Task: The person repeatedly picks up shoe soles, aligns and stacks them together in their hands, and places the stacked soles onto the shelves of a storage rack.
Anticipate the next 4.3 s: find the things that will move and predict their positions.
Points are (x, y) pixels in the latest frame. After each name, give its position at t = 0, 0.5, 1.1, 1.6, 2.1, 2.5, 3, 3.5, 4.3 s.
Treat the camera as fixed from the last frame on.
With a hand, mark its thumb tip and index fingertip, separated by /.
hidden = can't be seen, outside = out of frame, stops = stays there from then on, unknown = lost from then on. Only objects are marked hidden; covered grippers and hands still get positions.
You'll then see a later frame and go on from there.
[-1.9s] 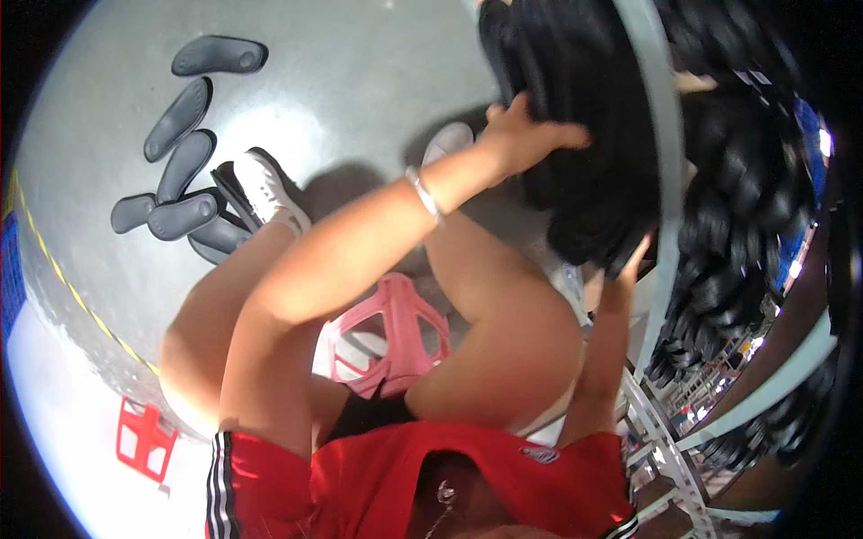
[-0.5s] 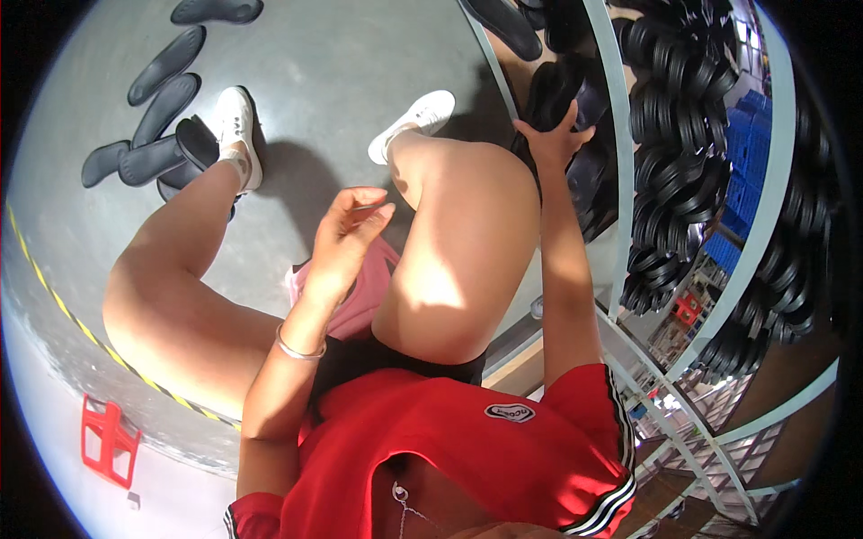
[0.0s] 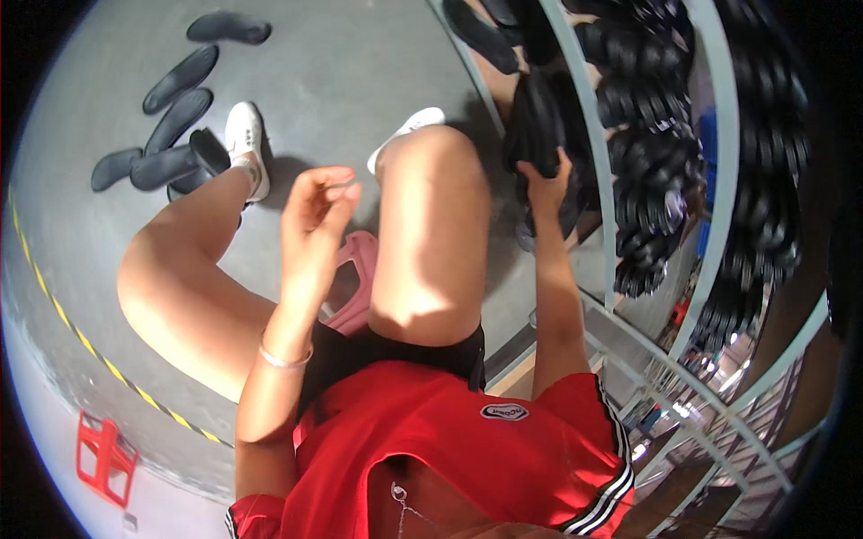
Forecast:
stack of black shoe soles: (537, 124) (427, 290) (423, 345) (418, 345) (409, 355) (378, 352) (347, 371) (465, 386) (354, 353)
left hand: (352, 193)/(347, 179) (446, 398)/(448, 309) (339, 377)/(391, 314) (374, 382)/(361, 342) (353, 408)/(340, 347) (330, 411)/(312, 341) (351, 405)/(340, 328) (306, 447)/(355, 359) (315, 368)/(274, 316)
right hand: (520, 167)/(559, 150) (443, 375)/(504, 368) (463, 359)/(452, 316) (459, 385)/(429, 312) (445, 401)/(434, 315) (409, 410)/(397, 337) (392, 423)/(392, 351) (473, 454)/(455, 353) (426, 368)/(411, 345)

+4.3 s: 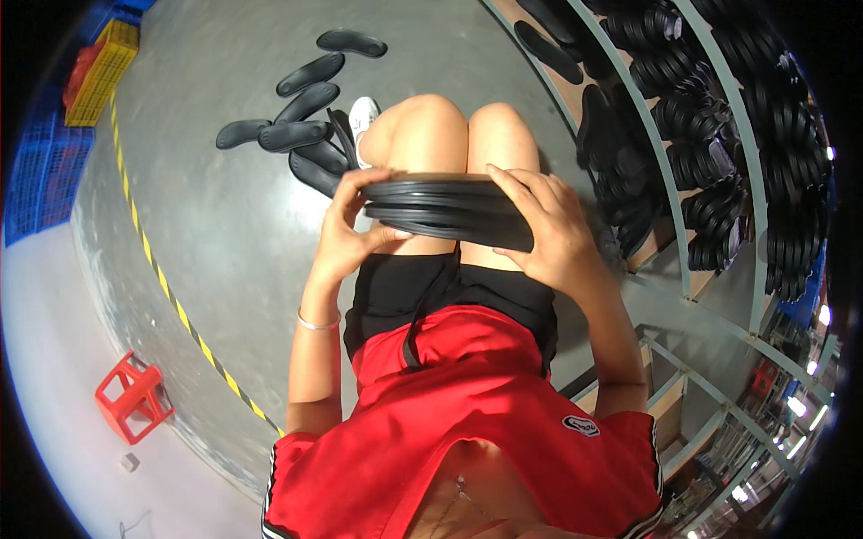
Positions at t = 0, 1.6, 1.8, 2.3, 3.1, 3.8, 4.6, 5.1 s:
stack of black shoe soles: (448, 210) (483, 229) (446, 219) (446, 237) (417, 235) (474, 240) (591, 312) (602, 531)
left hand: (407, 240)/(388, 173) (493, 261)/(429, 159) (433, 246)/(361, 152) (340, 162)/(376, 172) (322, 177)/(341, 171) (483, 266)/(462, 225) (601, 273)/(613, 218) (607, 339)/(617, 331)
right hand: (509, 250)/(497, 174) (488, 192)/(490, 152) (514, 233)/(513, 174) (538, 199)/(499, 208) (496, 234)/(467, 210) (492, 232)/(509, 168) (572, 368)/(581, 314) outside/(589, 527)

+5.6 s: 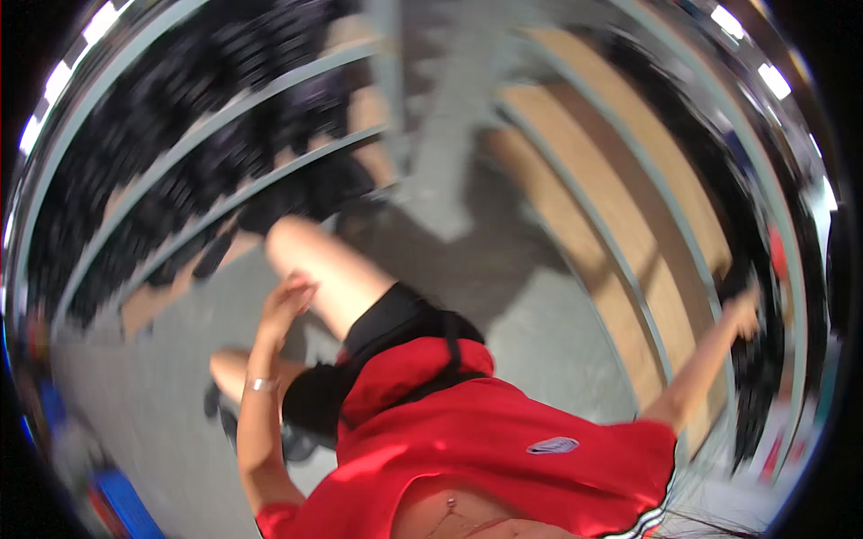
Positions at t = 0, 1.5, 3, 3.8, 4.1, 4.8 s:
stack of black shoe soles: hidden (291, 202) (274, 360) (274, 352) (269, 359) (261, 348)
left hand: (308, 291)/(308, 283) (266, 431)/(247, 442) (284, 390)/(273, 364) (279, 396)/(273, 379) (278, 400)/(272, 385) (269, 383)/(254, 382)
right hand: (744, 279)/(752, 314) (300, 189)/(335, 186) (303, 324)/(295, 321) (321, 332)/(300, 326) (311, 339)/(291, 333) (302, 344)/(276, 336)

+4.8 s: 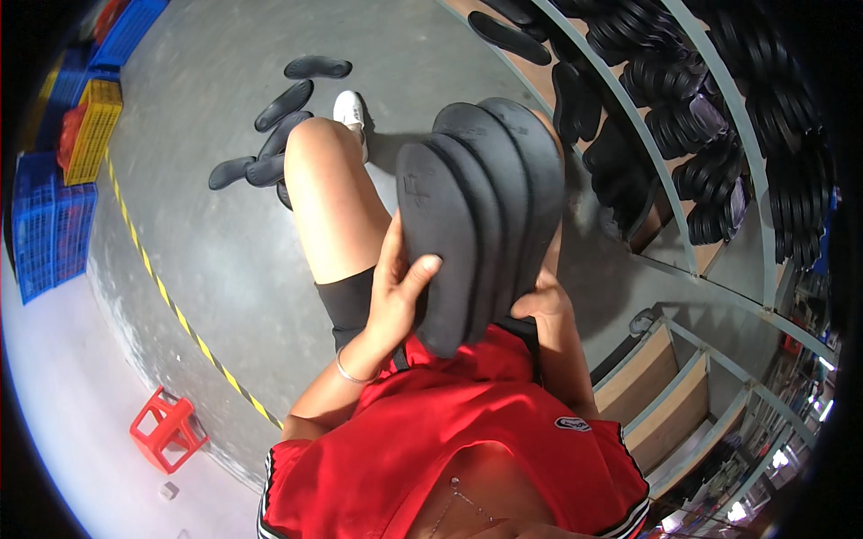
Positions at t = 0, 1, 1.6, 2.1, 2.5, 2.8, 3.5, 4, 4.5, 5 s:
stack of black shoe soles: (479, 218) (472, 204) (472, 232) (499, 237) (466, 226) (480, 222) (448, 239) (446, 227) (440, 228) (457, 229)
left hand: (436, 254)/(413, 206) (428, 246)/(435, 203) (403, 266)/(405, 206) (453, 276)/(445, 192) (411, 247)/(386, 162) (428, 237)/(407, 166) (489, 222)/(481, 167) (479, 205)/(467, 166) (472, 214)/(460, 166) (477, 209)/(463, 172)
right hand: (516, 301)/(498, 231) (467, 274)/(466, 200) (539, 259)/(543, 195) (547, 253)/(572, 212) (517, 243)/(541, 200) (522, 238)/(547, 200) (439, 265)/(447, 222) (422, 256)/(446, 199) (424, 255)/(442, 209) (421, 266)/(471, 195)

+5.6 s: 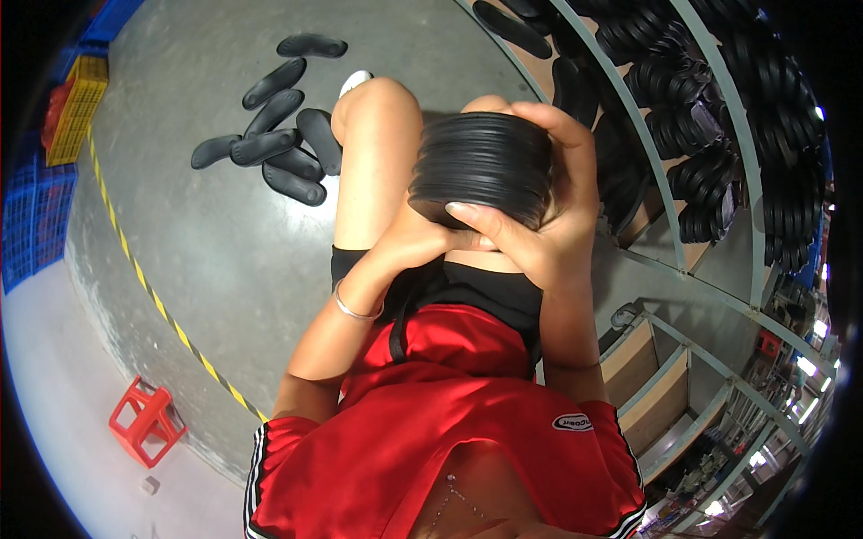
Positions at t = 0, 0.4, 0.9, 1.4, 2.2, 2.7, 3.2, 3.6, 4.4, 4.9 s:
stack of black shoe soles: (483, 172) (447, 191) (430, 202) (439, 174) (534, 182) (598, 345) (589, 535) outside hidden hidden
left hand: (488, 238)/(485, 172) (447, 208)/(481, 156) (447, 223)/(479, 192) (392, 171)/(439, 146) (504, 194)/(487, 152) (599, 345)/(601, 320) (602, 330)/(606, 323) (544, 153)/(552, 143) (363, 181)/(345, 138) (334, 178)/(306, 150)
right hand: (462, 219)/(526, 104) (468, 290)/(492, 132) (468, 314)/(484, 160) (491, 255)/(508, 162) (557, 220)/(522, 205) (564, 389)/(573, 355) outside/(586, 530) outside (577, 251)/(576, 245) (628, 235)/(622, 240)

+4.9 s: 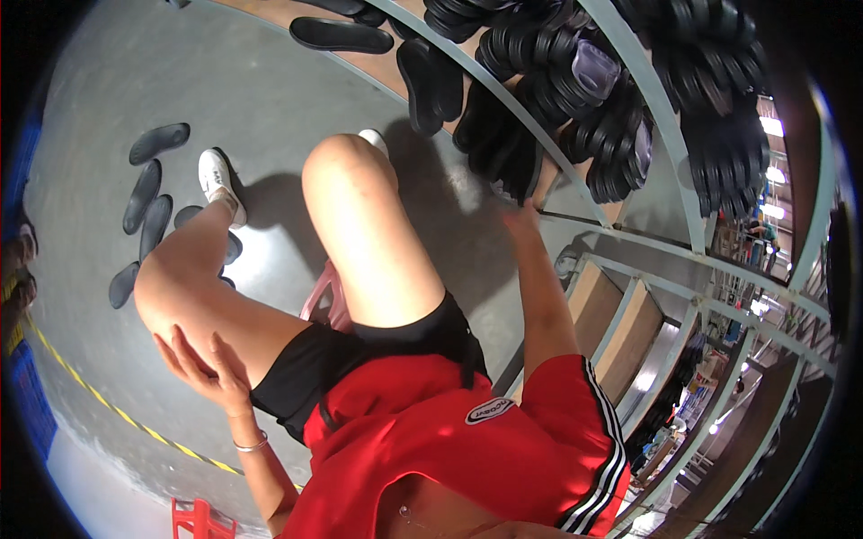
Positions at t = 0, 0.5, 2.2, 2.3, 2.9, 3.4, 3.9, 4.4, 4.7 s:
stack of black shoe soles: (519, 167) (501, 163) (280, 480) (286, 470) (246, 376) (236, 348) (179, 349) (241, 396) (255, 420)
left hand: (210, 338)/(174, 327) (194, 346)/(157, 340) (270, 429)/(288, 336) (262, 423)/(270, 357) (214, 353)/(188, 319) (246, 349)/(206, 332) (194, 395)/(157, 390) (257, 389)/(228, 392) (244, 422)/(240, 408)
right hand: (522, 194)/(518, 199) (506, 174)/(498, 179) (355, 374)/(326, 355) (349, 350)/(308, 332) (269, 296)/(230, 285) (266, 298)/(226, 277) (206, 342)/(166, 310) (255, 304)/(231, 305) (288, 334)/(250, 327)

